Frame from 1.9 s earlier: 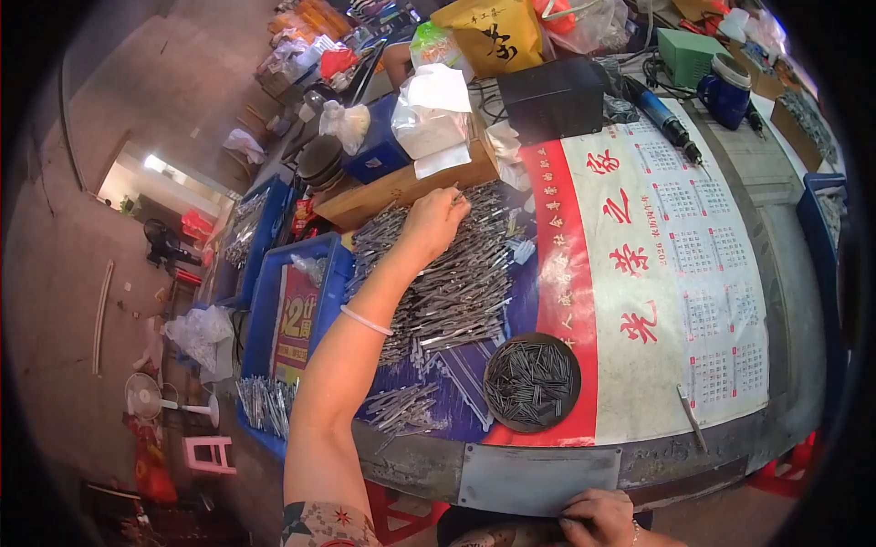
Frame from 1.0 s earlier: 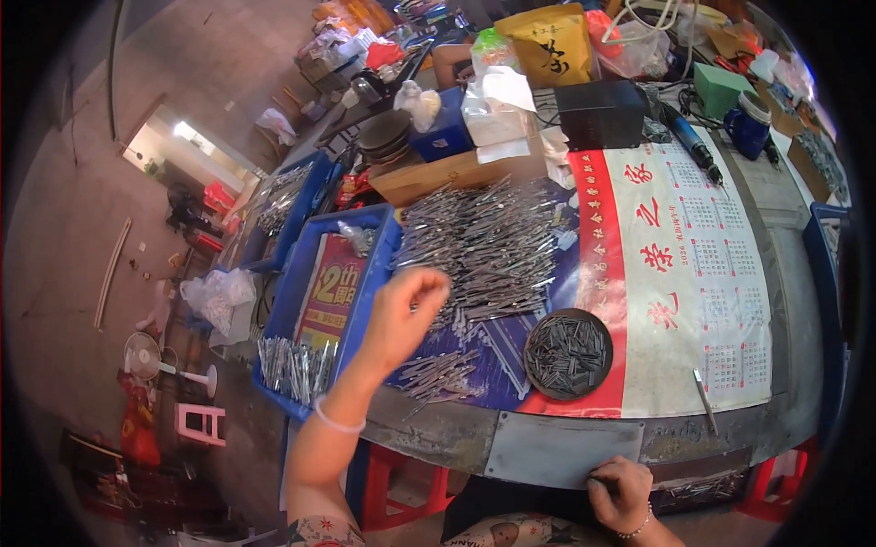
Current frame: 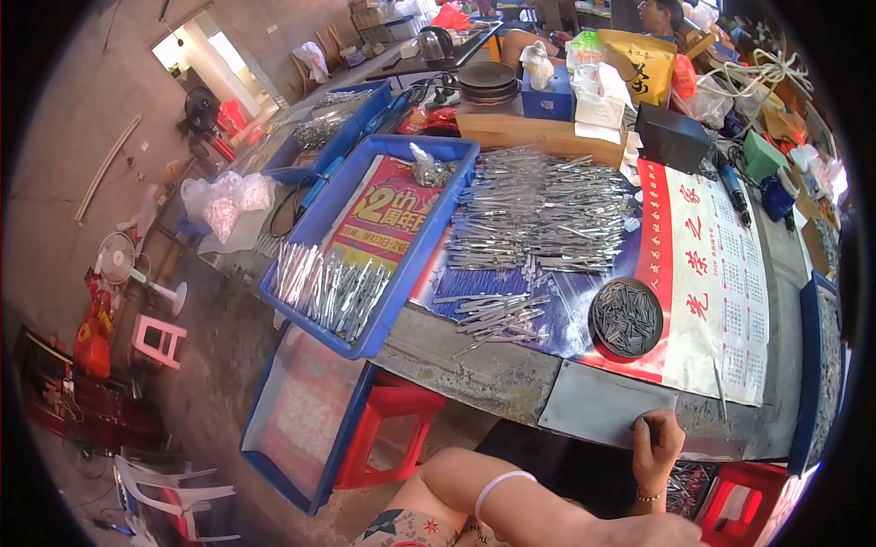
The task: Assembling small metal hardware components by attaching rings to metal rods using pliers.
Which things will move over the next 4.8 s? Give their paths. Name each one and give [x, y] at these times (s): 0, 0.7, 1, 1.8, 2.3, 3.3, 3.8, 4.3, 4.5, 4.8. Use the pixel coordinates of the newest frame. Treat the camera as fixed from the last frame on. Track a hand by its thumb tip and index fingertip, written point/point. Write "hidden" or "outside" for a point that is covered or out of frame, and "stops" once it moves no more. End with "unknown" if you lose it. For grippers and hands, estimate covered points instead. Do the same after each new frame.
slim silver metal rod: [474, 347] [474, 347] [474, 347] [508, 339] [505, 340] [563, 478] [548, 485] [539, 488] [538, 487] [545, 492]
right hand: [641, 421]/[643, 425] [640, 425]/[642, 424] [649, 428]/[651, 427] [633, 424]/[640, 424] [629, 423]/[635, 424] [624, 425]/[630, 423] [641, 404]/[647, 393] [638, 330]/[638, 315] [637, 323]/[636, 314] [641, 324]/[640, 316]

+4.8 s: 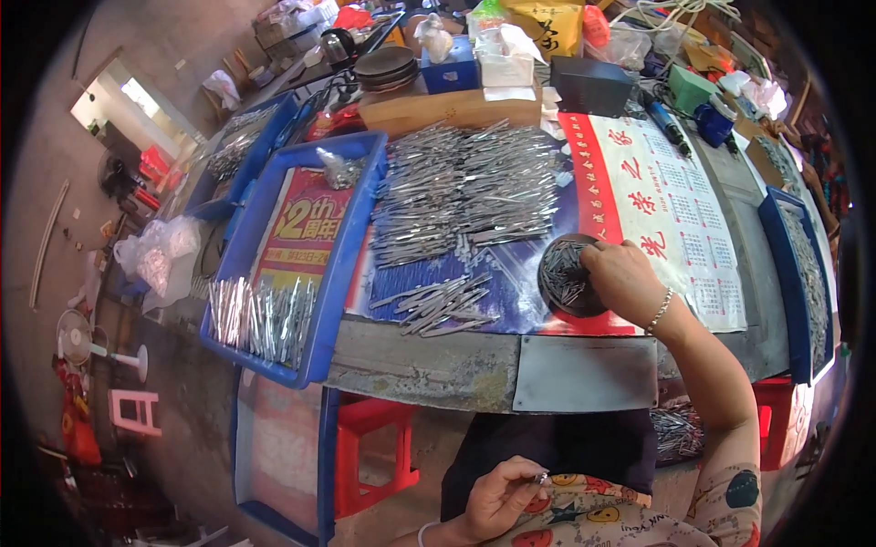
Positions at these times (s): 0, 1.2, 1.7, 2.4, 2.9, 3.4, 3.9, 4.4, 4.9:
slim silver metal rod: [542, 479] [560, 454] [556, 456] [568, 452] [571, 447] [579, 440] [580, 435] [520, 286] [475, 168]
small dark metal pin: hidden [592, 440] [585, 441] [587, 443] [588, 437] [596, 428] [599, 423] hidden hidden
left hand: [534, 487]/[537, 474] [561, 459]/[566, 447] [558, 460]/[562, 449] [558, 457]/[562, 442] [562, 453]/[566, 431] [564, 445]/[576, 421] [570, 440]/[579, 416] [527, 287]/[534, 272] [482, 162]/[481, 154]
right hand: [600, 277]/[596, 269] [606, 437]/[599, 432] [599, 437]/[593, 425] [599, 440]/[601, 429] [596, 435]/[608, 435] [602, 426]/[612, 429] [605, 422]/[611, 426] [656, 375]/[661, 371] [650, 379]/[658, 374]

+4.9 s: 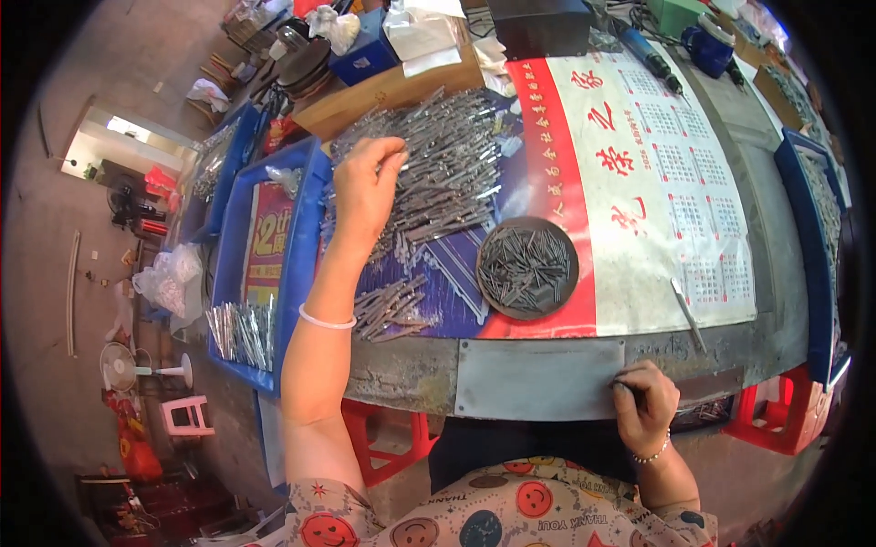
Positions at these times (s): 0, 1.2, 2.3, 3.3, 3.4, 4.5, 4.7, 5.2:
white paper tissue: [494, 66] [494, 66] [494, 66] [494, 66] [494, 66] [494, 66] [500, 69] [499, 115]
left hand: [402, 156]/[400, 147] [372, 338]/[515, 289] [367, 474]/[485, 413] [388, 466]/[516, 386] [388, 450]/[512, 373] [506, 446]/[483, 410] [512, 422]/[488, 386] [511, 476]/[519, 446]
right hand: [616, 387]/[624, 384] [617, 379]/[624, 378] [628, 366]/[634, 365] [628, 367]/[635, 368] [628, 367]/[635, 367] [535, 104]/[534, 94] [505, 75]/[505, 75] [570, 148]/[556, 125]

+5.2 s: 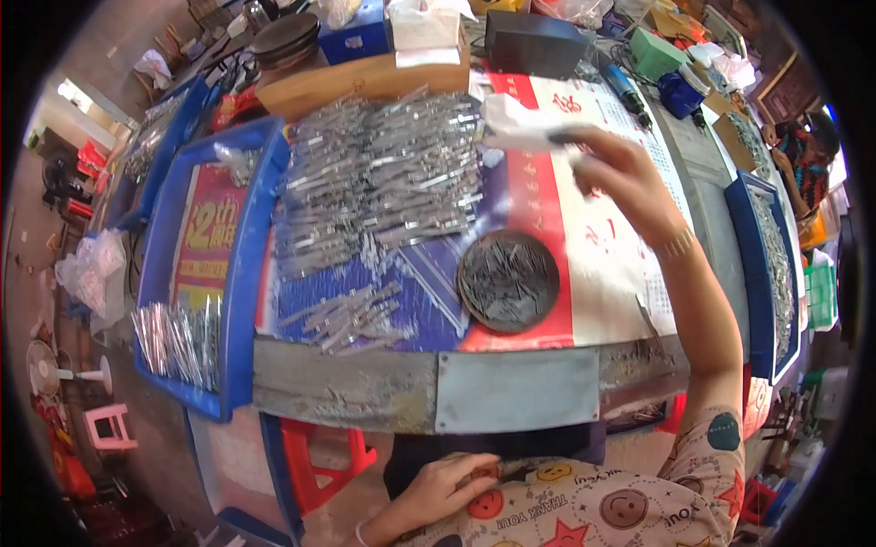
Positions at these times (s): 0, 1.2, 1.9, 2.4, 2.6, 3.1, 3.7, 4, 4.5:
white paper tissue: [517, 124] [506, 501] hidden hidden hidden hidden hidden hidden hidden
left hand: [490, 486]/[492, 455] [454, 488]/[477, 479] outside outside outside outside/[551, 546] outside outside [479, 542]/[518, 522]
right hand: [576, 169]/[557, 144] [549, 463]/[538, 446] [589, 517]/[569, 493] [554, 526]/[536, 494] [523, 518]/[518, 489] [484, 489]/[474, 467] [483, 469]/[475, 451] [478, 462]/[471, 442] [478, 441]/[475, 431]

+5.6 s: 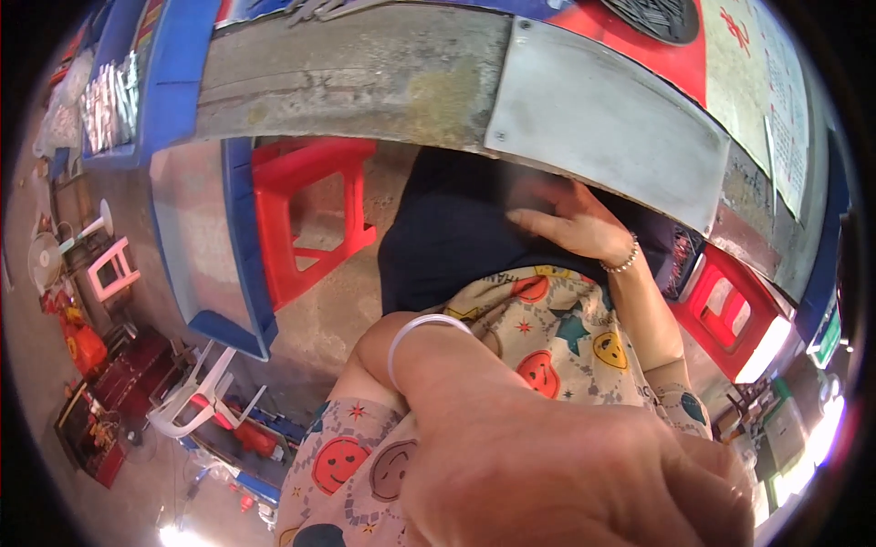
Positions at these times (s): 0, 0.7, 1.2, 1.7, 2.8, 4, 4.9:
white paper tissue: hidden [567, 255] [559, 404] [673, 531] [733, 503] [557, 219] [535, 244]
left hand: [630, 378]/[684, 307] [506, 221]/[555, 165] [476, 358]/[593, 371] outside unknown
right hand: [517, 221]/[511, 175] [522, 229]/[506, 209] [519, 222]/[514, 202] [515, 219]/[506, 204] [509, 216]/[503, 207] [541, 239]/[516, 210] [609, 242]/[600, 231]

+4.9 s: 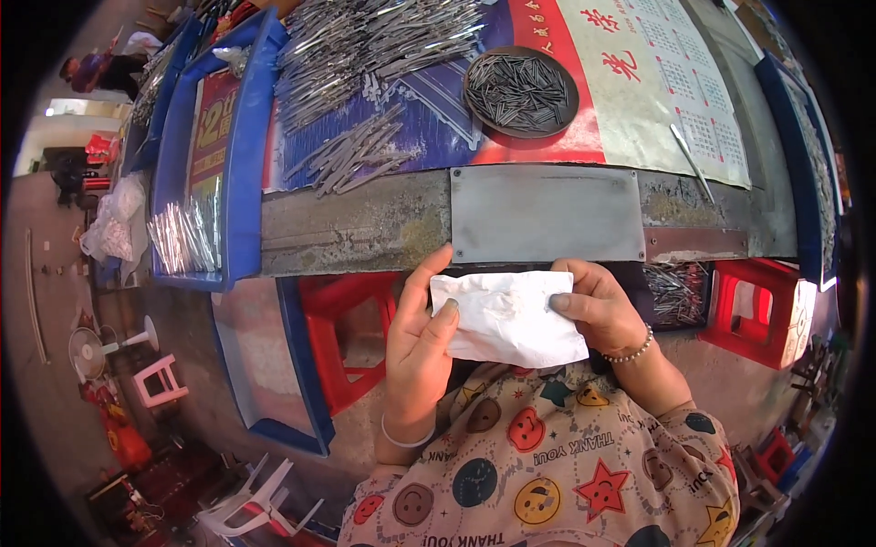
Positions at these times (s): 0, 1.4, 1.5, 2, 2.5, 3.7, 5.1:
white paper tissue: [508, 317] [500, 145] [465, 42] outside outside outside outside
left hand: [455, 310]/[449, 251] [512, 146]/[510, 96] [471, 24]/outside outside outside outside [116, 480]/[161, 498]
right hand: [553, 298]/[547, 293] [632, 238]/[631, 204] [639, 226]/[644, 205] [639, 229]/[643, 207] [639, 224]/[640, 209] [652, 207]/[649, 204] [623, 218]/[628, 212]

